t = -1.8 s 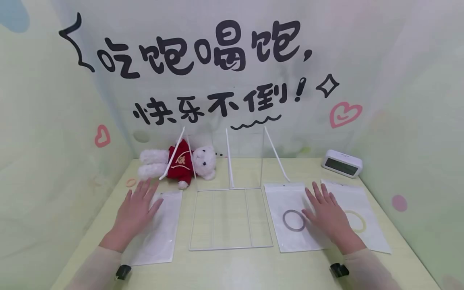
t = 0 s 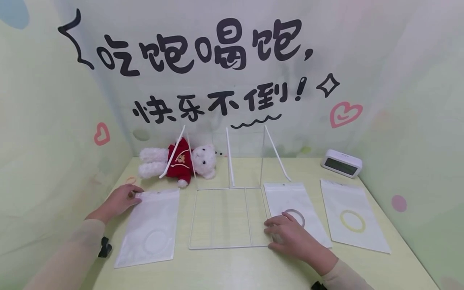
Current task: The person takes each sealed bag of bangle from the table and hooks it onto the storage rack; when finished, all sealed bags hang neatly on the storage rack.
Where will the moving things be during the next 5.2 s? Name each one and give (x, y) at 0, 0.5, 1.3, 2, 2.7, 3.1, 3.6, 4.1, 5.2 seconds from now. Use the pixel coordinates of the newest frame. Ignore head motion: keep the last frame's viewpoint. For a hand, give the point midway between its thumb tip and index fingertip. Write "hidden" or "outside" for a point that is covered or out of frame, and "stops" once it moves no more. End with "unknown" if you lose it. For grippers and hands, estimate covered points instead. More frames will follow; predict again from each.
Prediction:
sealed bag with white bangle: (150, 227) (149, 227) (148, 225) (151, 216) (157, 210) (160, 207) (164, 204) (163, 196) (180, 168)
left hand: (142, 197) (137, 198) (126, 196) (121, 188) (120, 181) (123, 177) (131, 173) (134, 166) (152, 146)

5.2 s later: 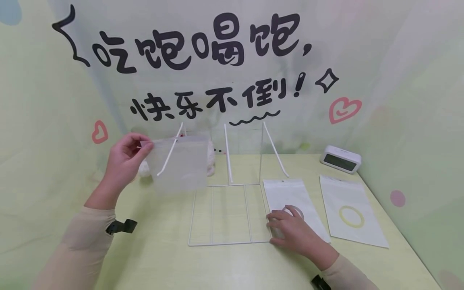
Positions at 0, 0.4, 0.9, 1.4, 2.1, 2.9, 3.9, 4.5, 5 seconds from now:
left hand: (150, 144) (140, 143) (162, 189) (186, 220) (190, 236) stops
right hand: (272, 235) (271, 235) (271, 235) (271, 235) (272, 235) (285, 207) (301, 182) stops

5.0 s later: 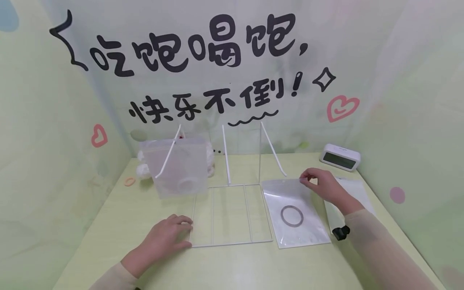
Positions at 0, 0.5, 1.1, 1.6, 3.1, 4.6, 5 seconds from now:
sealed bag with brown bangle: (293, 211) (295, 211) (291, 211) (282, 211) (242, 203) (230, 188) (234, 189)
right hand: (303, 182) (307, 180) (310, 182) (303, 188) (257, 176) (263, 155) (299, 158)

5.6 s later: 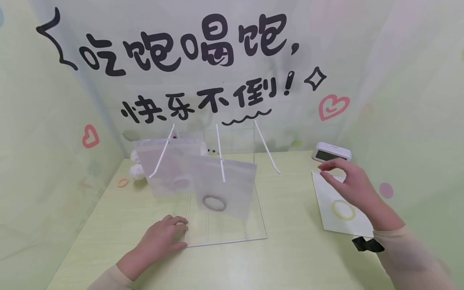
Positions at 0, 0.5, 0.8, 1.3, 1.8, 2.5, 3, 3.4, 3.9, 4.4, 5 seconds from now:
sealed bag with yellow bangle: (342, 205) (342, 205) (342, 205) (342, 205) (342, 205) (345, 204) (345, 207) (344, 207) (345, 209) hidden (309, 200)
right hand: (324, 172) (344, 173) (348, 178) (349, 180) (348, 180) (346, 180) (351, 181) (351, 182) (349, 179) (343, 180) (327, 179)

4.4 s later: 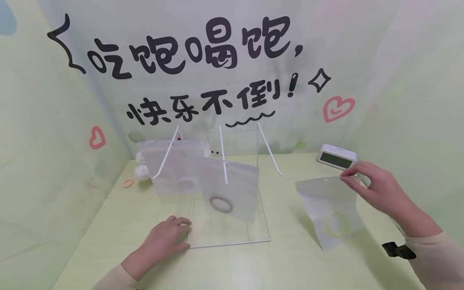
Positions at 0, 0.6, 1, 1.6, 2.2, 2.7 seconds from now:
sealed bag with yellow bangle: (331, 211) (309, 201) (302, 200) (292, 195) (285, 196) (274, 182)
right hand: (347, 182) (331, 181) (323, 177) (312, 172) (301, 167) (294, 159)

